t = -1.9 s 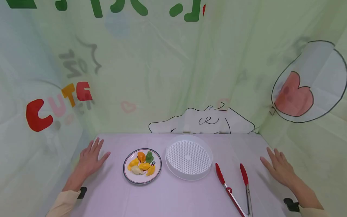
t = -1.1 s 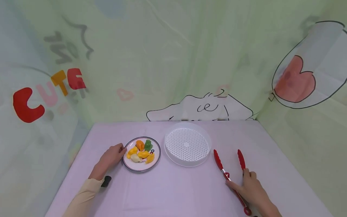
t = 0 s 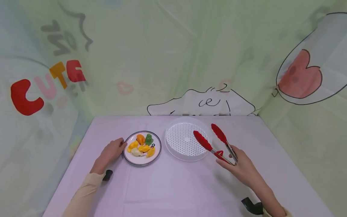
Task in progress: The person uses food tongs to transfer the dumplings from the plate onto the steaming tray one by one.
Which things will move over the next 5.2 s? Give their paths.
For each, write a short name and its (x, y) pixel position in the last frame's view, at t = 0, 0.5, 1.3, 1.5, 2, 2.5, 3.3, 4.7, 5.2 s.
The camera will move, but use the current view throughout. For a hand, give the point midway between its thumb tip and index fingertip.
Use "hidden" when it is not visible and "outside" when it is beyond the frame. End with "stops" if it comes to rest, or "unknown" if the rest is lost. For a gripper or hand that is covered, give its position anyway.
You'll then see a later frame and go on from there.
red-tipped metal tongs: (224, 151) (184, 151) (171, 160) (171, 159) (170, 161) (169, 160) (174, 153) (198, 139) (198, 140)
yellow dumpling: (151, 153) (151, 153) (151, 153) (151, 153) (151, 153) (151, 151) (152, 143) (183, 132) (184, 134)
right hand: (230, 153) (193, 153) (179, 161) (178, 161) (178, 165) (179, 164) (182, 157) (208, 143) (209, 144)

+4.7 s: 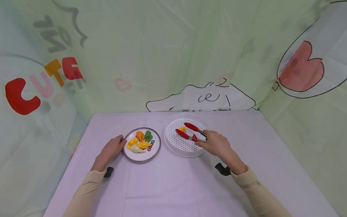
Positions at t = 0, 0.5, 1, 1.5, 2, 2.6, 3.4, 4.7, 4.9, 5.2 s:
red-tipped metal tongs: (197, 135) (198, 136) (194, 134) (178, 143) (162, 149) (161, 149) (160, 147) (171, 139) (175, 137) (181, 134)
yellow dumpling: (144, 145) (144, 145) (144, 145) (144, 145) (144, 145) (144, 145) (143, 145) (152, 132) (156, 129) (162, 126)
right hand: (208, 139) (208, 140) (204, 138) (187, 145) (172, 151) (170, 152) (170, 150) (180, 142) (184, 141) (190, 138)

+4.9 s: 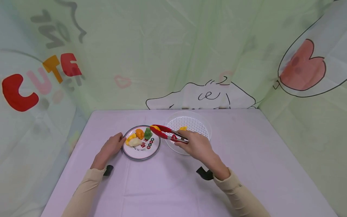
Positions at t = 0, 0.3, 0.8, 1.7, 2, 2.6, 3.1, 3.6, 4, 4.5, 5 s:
red-tipped metal tongs: (175, 136) (181, 133) (190, 130) (189, 137) (189, 137) (181, 135) (164, 142) (154, 146) (153, 145) (154, 146) (156, 144)
yellow dumpling: (156, 127) (162, 124) (174, 121) (173, 134) stops
right hand: (184, 139) (190, 136) (199, 134) (199, 140) (199, 139) (191, 138) (173, 145) (163, 148) (162, 148) (163, 149) (166, 147)

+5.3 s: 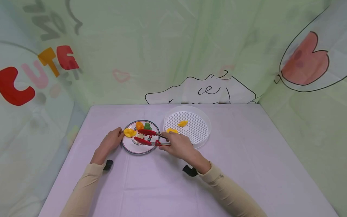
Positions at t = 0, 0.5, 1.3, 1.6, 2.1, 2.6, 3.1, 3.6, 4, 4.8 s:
red-tipped metal tongs: (159, 139) (159, 138) (159, 142) (156, 141) (155, 136) (160, 134) (178, 130) (189, 126) stops
white dumpling: (140, 136) (139, 137) (134, 138) (137, 133) (139, 133) (144, 129) (162, 123) (174, 119) (177, 121) hidden
right hand: (168, 142) (169, 141) (169, 144) (165, 143) (165, 138) (170, 137) (190, 133) (199, 129) stops

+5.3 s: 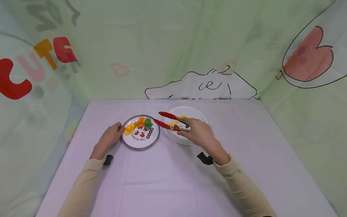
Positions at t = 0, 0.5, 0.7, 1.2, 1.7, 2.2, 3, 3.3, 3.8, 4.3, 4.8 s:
red-tipped metal tongs: (177, 124) (167, 125) (166, 125) (163, 126) (163, 127) (164, 126) (175, 123) (183, 121) (197, 117) (205, 118) (205, 119)
green dumpling: (148, 124) (148, 124) (148, 124) (148, 124) (150, 125) (151, 123) (161, 118) (169, 114) (185, 110) (194, 112) (195, 114)
right hand: (187, 127) (177, 128) (175, 128) (173, 128) (173, 130) (175, 129) (186, 127) (193, 124) (206, 120) (214, 121) (214, 122)

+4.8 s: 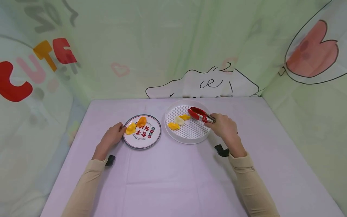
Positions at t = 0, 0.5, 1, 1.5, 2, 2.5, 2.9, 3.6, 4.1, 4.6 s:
red-tipped metal tongs: (207, 118) (200, 114) (183, 114) (170, 119) (160, 122) (157, 122) (157, 124) (159, 125) (166, 123) (182, 114)
orange dumpling: (142, 122) (142, 122) (142, 122) (142, 122) (142, 122) (142, 122) (142, 122) (145, 123) (149, 120) (166, 108)
right hand: (216, 121) (210, 118) (192, 118) (179, 122) (170, 124) (167, 125) (166, 126) (169, 127) (175, 126) (191, 118)

